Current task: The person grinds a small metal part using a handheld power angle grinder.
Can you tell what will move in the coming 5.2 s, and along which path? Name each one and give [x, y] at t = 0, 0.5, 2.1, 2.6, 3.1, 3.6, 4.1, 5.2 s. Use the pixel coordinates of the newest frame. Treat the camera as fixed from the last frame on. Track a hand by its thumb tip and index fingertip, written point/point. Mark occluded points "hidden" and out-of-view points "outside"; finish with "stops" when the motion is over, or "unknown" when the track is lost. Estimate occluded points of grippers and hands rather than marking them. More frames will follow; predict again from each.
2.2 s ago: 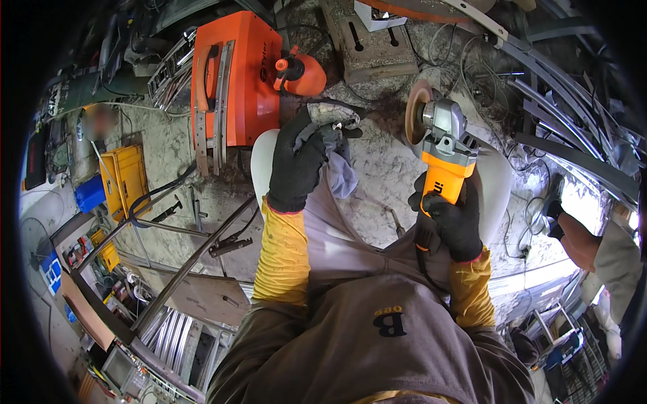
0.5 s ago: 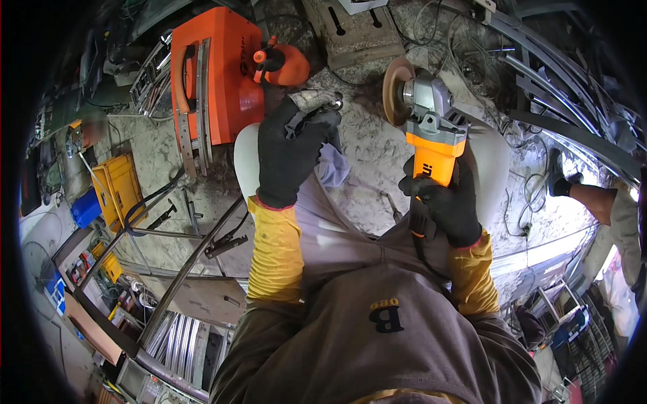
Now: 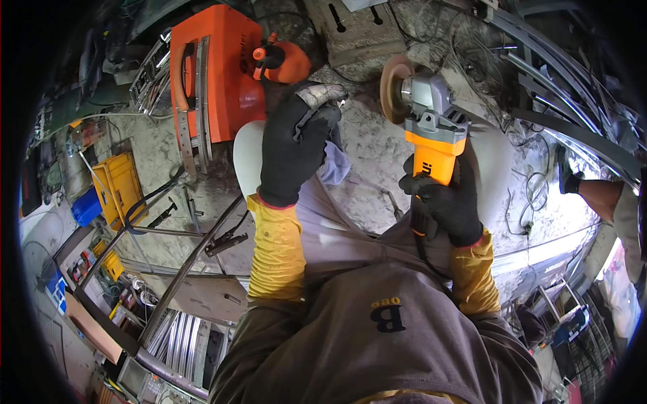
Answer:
yellow and grey angle grinder: [435, 137] [422, 142] [429, 134] [428, 135] [428, 136] [427, 138] [424, 140] [423, 141]
small shiny metal part: [339, 103] [339, 97] hidden [325, 96] [327, 106] [332, 101] [344, 96] [344, 99]
left hand: [322, 112]/[330, 90] [320, 115]/[321, 98] [328, 115]/[318, 113] [319, 113]/[322, 96] [324, 114]/[327, 94] [321, 116]/[323, 96] [327, 108]/[331, 88] [324, 107]/[328, 92]

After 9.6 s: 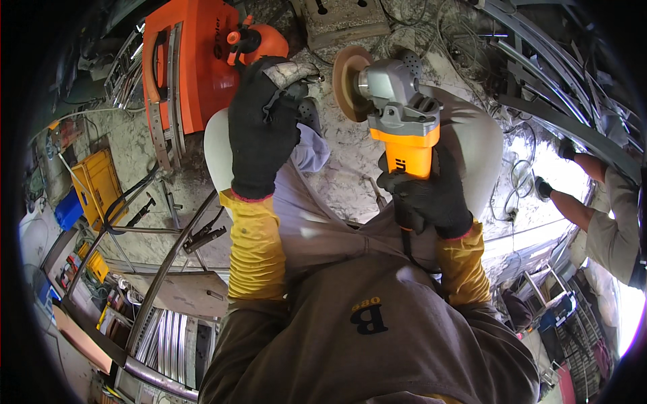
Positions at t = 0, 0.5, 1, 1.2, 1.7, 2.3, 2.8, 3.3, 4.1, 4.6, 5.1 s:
yellow and grey angle grinder: [403, 131] [397, 134] [397, 135] [411, 130] [419, 124] [399, 137] [396, 136] [399, 133] [395, 135] [414, 128] [419, 124]
small shiny metal part: [314, 79] [314, 83] [313, 82] [311, 84] [309, 95] [315, 81] [314, 84] [310, 80] [314, 82] [309, 84] [301, 97]
left hand: [294, 95]/[295, 74] [291, 97]/[294, 77] [294, 101]/[296, 77] [284, 99]/[292, 76] [283, 104]/[302, 78] [289, 97]/[294, 75] [290, 99]/[300, 73] [288, 96]/[295, 75] [288, 100]/[300, 74] [284, 99]/[298, 75] [276, 109]/[294, 75]
right hand: [390, 186]/[393, 145] [388, 186]/[392, 144] [384, 184]/[391, 148] [394, 185]/[396, 140] [399, 181]/[402, 140] [387, 188]/[390, 148] [383, 187]/[391, 137] [388, 184]/[390, 143] [381, 187]/[392, 132] [398, 185]/[399, 143] [403, 174]/[400, 141]

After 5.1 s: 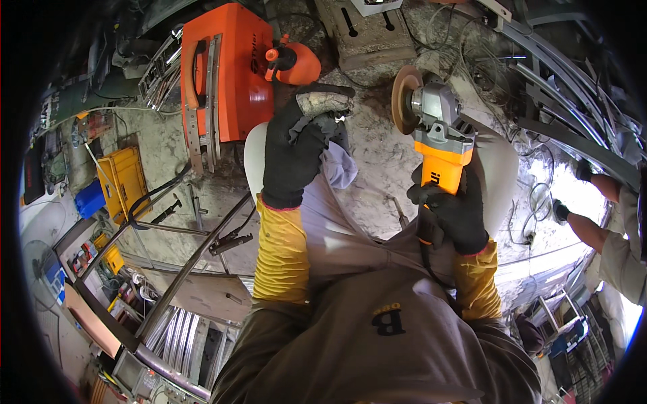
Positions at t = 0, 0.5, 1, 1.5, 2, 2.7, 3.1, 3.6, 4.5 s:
yellow and grey angle grinder: [443, 147] [436, 148] [429, 152] stops
small shiny metal part: [340, 117] [354, 107] [352, 107] [351, 100] [352, 103] [352, 104] [347, 101] stops
left hand: [316, 127]/[334, 97] [339, 121]/[347, 99] [335, 120]/[342, 98] [341, 112]/[341, 94] [322, 117]/[339, 92] [324, 118]/[343, 93] [322, 112]/[333, 91] [325, 114]/[341, 90] [330, 107]/[335, 90]
right hand: [426, 194]/[425, 162] [422, 198]/[424, 158] [417, 199]/[421, 161] [414, 200]/[421, 157] [409, 201]/[421, 150] [410, 200]/[413, 171] [415, 200]/[417, 166] [407, 203]/[417, 155] [411, 197]/[419, 162]

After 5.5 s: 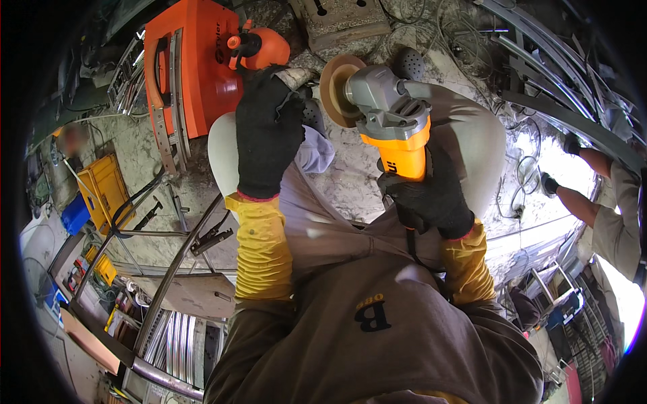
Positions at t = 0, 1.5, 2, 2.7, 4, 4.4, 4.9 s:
yellow and grey angle grinder: [395, 135] [420, 126] [422, 129] [400, 132] [404, 129] [396, 132] [406, 129]
small shiny metal part: [312, 84] [315, 87] [303, 99] [316, 83] [314, 79] [314, 82] [307, 79]
left hand: [294, 99]/[303, 74] [291, 102]/[303, 78] [281, 115]/[304, 77] [289, 101]/[297, 77] [294, 97]/[297, 77] [283, 99]/[300, 71] [288, 102]/[300, 75]
right hand: [383, 188]/[391, 134] [400, 180]/[407, 138] [405, 177]/[406, 141] [390, 184]/[394, 148] [392, 183]/[394, 148] [383, 187]/[394, 134] [391, 185]/[395, 148]

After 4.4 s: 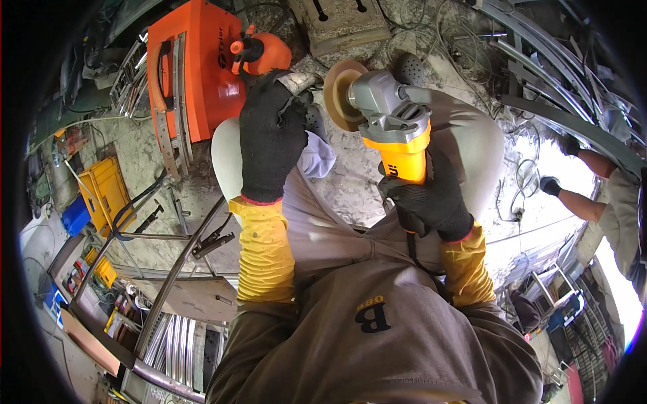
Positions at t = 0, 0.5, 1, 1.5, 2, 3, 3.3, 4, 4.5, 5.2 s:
yellow and grey angle grinder: [396, 137] [406, 134] [424, 130] [423, 132] [404, 135] [394, 136] stops
small shiny metal part: [316, 88] [310, 85] [300, 109] [306, 112] [317, 89] stops
left hand: [286, 104]/[302, 77] [291, 107]/[302, 81] [289, 120]/[306, 88] [289, 125]/[310, 89] [294, 107]/[300, 82] [293, 103]/[305, 77] [292, 102]/[292, 80] [294, 104]/[299, 85] stops
right hand: [383, 191]/[394, 139] [392, 189]/[395, 153] [408, 179]/[404, 146] [407, 180]/[405, 147] [393, 187]/[395, 149] [384, 189]/[389, 137] stops

